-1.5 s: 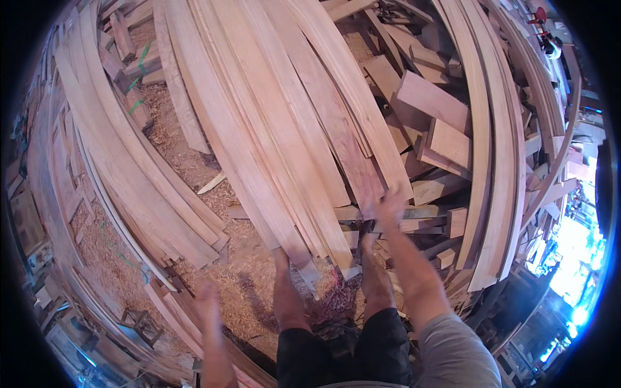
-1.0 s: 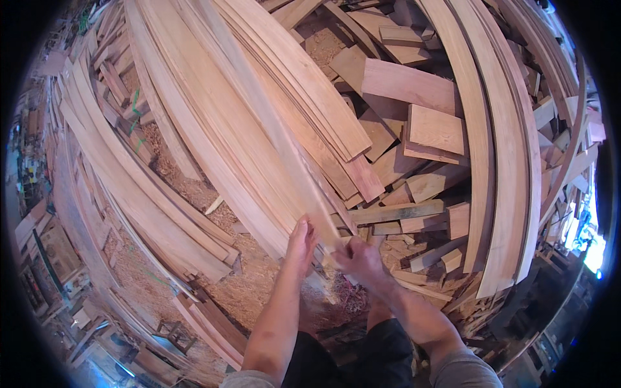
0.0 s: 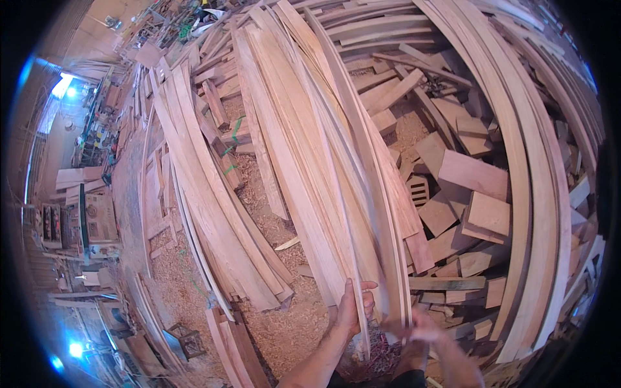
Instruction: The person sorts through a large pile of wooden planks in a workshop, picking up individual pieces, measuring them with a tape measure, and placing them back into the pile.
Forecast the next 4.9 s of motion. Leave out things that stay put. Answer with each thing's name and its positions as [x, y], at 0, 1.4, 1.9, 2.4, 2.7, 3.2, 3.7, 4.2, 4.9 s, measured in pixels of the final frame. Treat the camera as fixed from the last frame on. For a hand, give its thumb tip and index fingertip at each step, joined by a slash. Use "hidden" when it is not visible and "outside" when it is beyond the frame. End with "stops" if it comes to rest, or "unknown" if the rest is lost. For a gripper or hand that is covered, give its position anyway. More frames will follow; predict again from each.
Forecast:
long pale wooden plank: [325, 155] [369, 181] [514, 177] [548, 171] hidden hidden hidden hidden hidden
long pale pinkish plank: [372, 160] [404, 187] [540, 180] [556, 173] [556, 181] stops
reddish grained wooden plank: [388, 170] [388, 170] [388, 170] [388, 170] [388, 170] [384, 166] [373, 164] [370, 153] [378, 184]
left hand: [345, 280]/[374, 288] [413, 282]/[429, 287] [538, 238]/[547, 245] [398, 336]/[397, 341] [341, 355]/[334, 350] [334, 372]/[329, 363] [331, 369]/[326, 363] [332, 365]/[327, 359] [348, 291]/[358, 293]
right hand: [398, 331]/[395, 315] outside outside [543, 304]/[549, 308] [544, 289]/[556, 283] [402, 231]/[417, 219] [383, 231]/[397, 227] [400, 253]/[411, 245] [396, 354]/[413, 341]

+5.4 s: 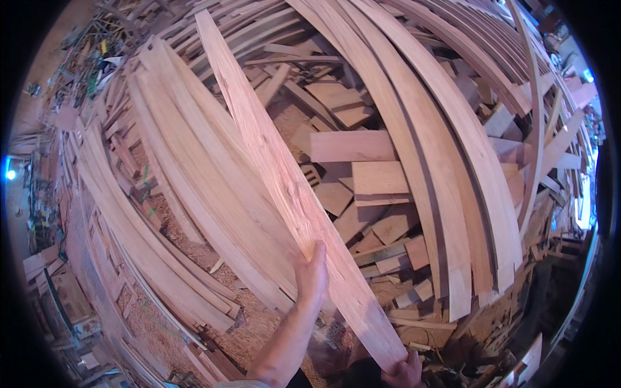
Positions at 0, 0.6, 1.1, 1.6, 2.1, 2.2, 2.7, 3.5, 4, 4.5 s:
reddish grained wooden plank: [281, 179] [371, 148] [378, 164] stops
light tan wooden plank: [253, 181] [253, 181] [253, 181] [241, 190] [255, 204] [253, 206] [223, 191] [384, 123] [428, 138] [412, 127]
smooth orange-tan wooden plank: hidden hidden hidden hidden hidden hidden hidden hidden [234, 206] [258, 224]
left hand: [321, 242]/[321, 235] [368, 282]/[362, 277] [283, 348]/[278, 343] [293, 368]/[286, 360] [289, 366]/[285, 362] [289, 366]/[284, 362] [268, 303]/[284, 301] [413, 194]/[415, 191] [338, 320]/[333, 318] [298, 365]/[288, 357]
right hand: [386, 372]/[399, 361] [406, 287]/[411, 281] [389, 277]/[397, 273] [296, 225]/[307, 213] [312, 278]/[322, 271] [310, 280]/[321, 272] [344, 347]/[351, 332] [456, 351]/[460, 339] [468, 266]/[478, 263] [325, 293]/[334, 281]

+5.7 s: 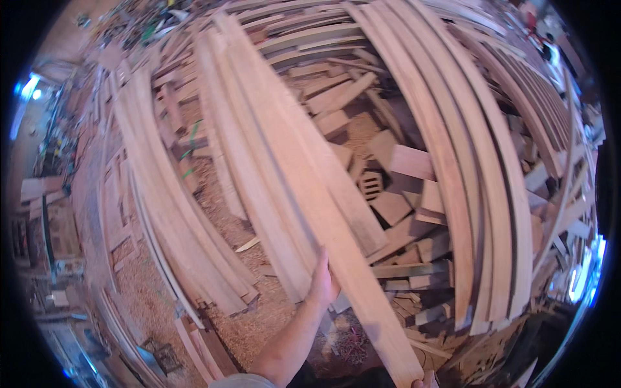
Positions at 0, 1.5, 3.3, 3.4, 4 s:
smooth orange-tan wooden plank: [312, 189] [304, 142] stops
long beige wooden plank: [272, 175] [292, 210] [251, 194] [254, 190] [360, 158]
left hand: [327, 255]/[341, 251] [305, 362]/[297, 351] [270, 259]/[301, 255] [273, 245]/[307, 241] [382, 232]/[393, 230]
right hand: [403, 384]/[416, 380] [336, 298]/[347, 293] [380, 387]/[389, 386] outside [446, 381]/[455, 381]

